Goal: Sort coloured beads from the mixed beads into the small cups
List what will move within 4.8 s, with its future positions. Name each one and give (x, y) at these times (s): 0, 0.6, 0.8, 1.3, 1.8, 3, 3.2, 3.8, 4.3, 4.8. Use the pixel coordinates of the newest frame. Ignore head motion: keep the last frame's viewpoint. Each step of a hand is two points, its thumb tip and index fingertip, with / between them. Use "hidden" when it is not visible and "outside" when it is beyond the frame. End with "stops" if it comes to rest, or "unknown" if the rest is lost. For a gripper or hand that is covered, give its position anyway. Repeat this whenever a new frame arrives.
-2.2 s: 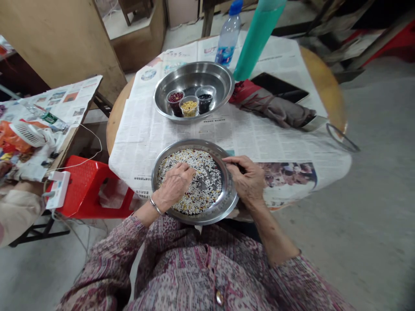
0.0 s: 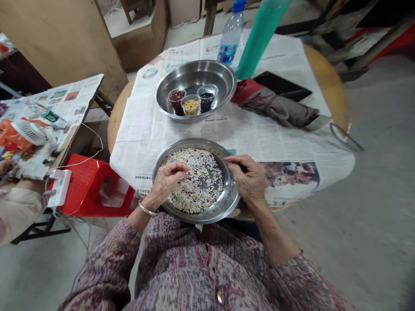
left hand: (187, 174)/(189, 172) (192, 172)/(194, 171) (192, 172)/(192, 172) (192, 173)/(193, 174) (192, 172)/(194, 175) (193, 173)/(195, 175) (193, 173)/(195, 175) (196, 174)/(197, 177) (197, 177)/(199, 179) (199, 177)/(201, 179)

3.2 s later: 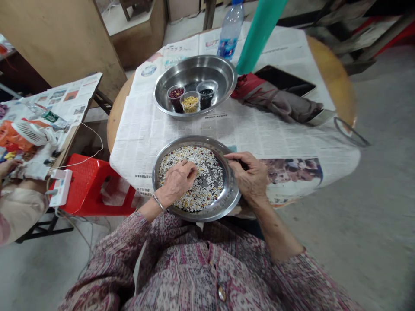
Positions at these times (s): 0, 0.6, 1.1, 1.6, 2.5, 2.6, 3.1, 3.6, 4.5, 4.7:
left hand: (193, 172)/(196, 174) (196, 173)/(197, 175) (197, 175)/(199, 177) (199, 175)/(201, 178) (192, 189)/(193, 188) (193, 191)/(194, 190) (187, 175)/(191, 177) (175, 177)/(181, 179) (168, 184)/(180, 179) (168, 184)/(180, 180)
right hand: (231, 161)/(223, 159) (231, 161)/(224, 159) (231, 161)/(224, 159) (231, 161)/(225, 159) (231, 161)/(225, 159) (231, 161)/(225, 159) (231, 161)/(225, 159) (233, 161)/(227, 158) (191, 163)/(187, 164) (183, 162)/(180, 164)

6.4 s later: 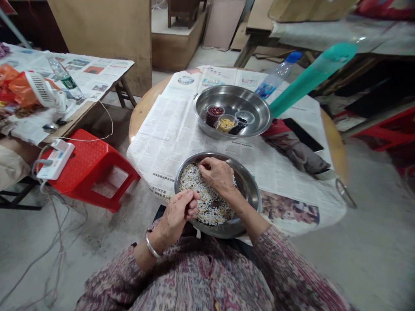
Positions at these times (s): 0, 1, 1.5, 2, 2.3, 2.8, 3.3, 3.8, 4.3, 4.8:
left hand: (198, 191)/(197, 199) (195, 193)/(196, 201) (195, 193)/(197, 200) (193, 194)/(194, 201) (194, 194)/(194, 201) (196, 193)/(197, 199) (196, 194)/(195, 200) (197, 193)/(196, 199) (203, 192)/(203, 195) (207, 185)/(216, 187)
right hand: (202, 165)/(199, 167) (217, 183)/(213, 180) (214, 199)/(208, 197) (215, 193)/(210, 189) (223, 184)/(219, 180) (215, 185)/(210, 185) (226, 172)/(221, 169) (220, 169)/(215, 168) (231, 180)/(227, 179) (222, 193)/(213, 191)

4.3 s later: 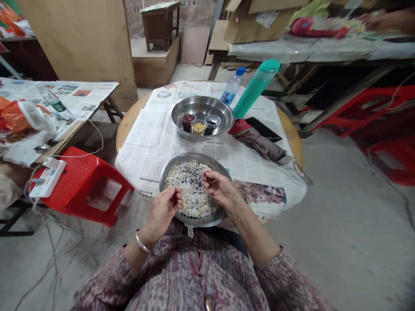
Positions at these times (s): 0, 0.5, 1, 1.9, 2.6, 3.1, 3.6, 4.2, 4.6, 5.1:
small bunch of red beads: hidden hidden (191, 188) (195, 136) hidden hidden hidden hidden hidden hidden
left hand: (179, 187)/(182, 190) (185, 182)/(192, 182) (194, 183)/(197, 175) (199, 128)/(207, 122) (204, 115)/(213, 114) (190, 109)/(199, 106) (189, 132)/(192, 132) (200, 138)/(203, 136) (199, 146)/(200, 145) (184, 154)/(192, 144)
right hand: (204, 175)/(203, 175) (196, 186)/(189, 185) (213, 190)/(206, 188) (218, 202)/(211, 196) (224, 205)/(216, 193) (224, 205)/(215, 193) (221, 201)/(213, 190) (221, 197)/(213, 188) stops

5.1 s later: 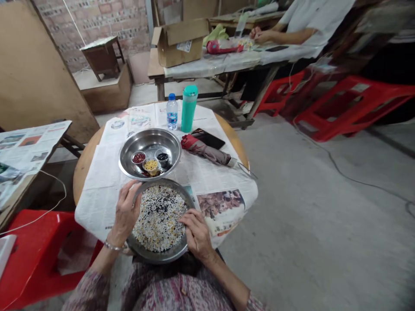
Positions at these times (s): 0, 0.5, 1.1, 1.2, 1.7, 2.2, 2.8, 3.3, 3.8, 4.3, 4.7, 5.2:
left hand: (140, 195)/(143, 184) (127, 219)/(124, 210) (126, 222)/(128, 216) (126, 222)/(128, 217) (127, 221)/(130, 218) (127, 222)/(131, 219) stops
right hand: (189, 226)/(176, 221) (188, 226)/(177, 225) (188, 226)/(178, 227) (188, 226)/(179, 227) (180, 226)/(176, 225) (149, 248)/(146, 249) (146, 219)/(140, 220) (151, 218)/(151, 220) (139, 224)/(136, 225) (138, 224)/(139, 225) (146, 228)/(150, 231) (151, 227)/(154, 227)

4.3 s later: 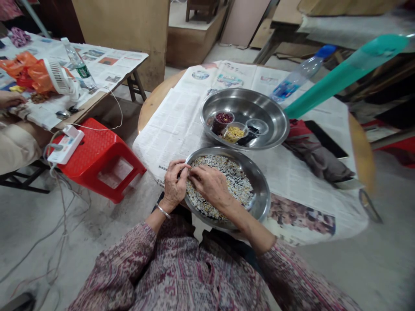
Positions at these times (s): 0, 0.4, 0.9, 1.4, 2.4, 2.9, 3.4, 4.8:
right hand: (191, 175)/(190, 177) (202, 182)/(204, 187) (212, 185)/(211, 187) (215, 179)/(213, 183) (209, 184)/(206, 182) (211, 183)/(209, 182) (207, 180)/(204, 178) (217, 178)/(217, 181)

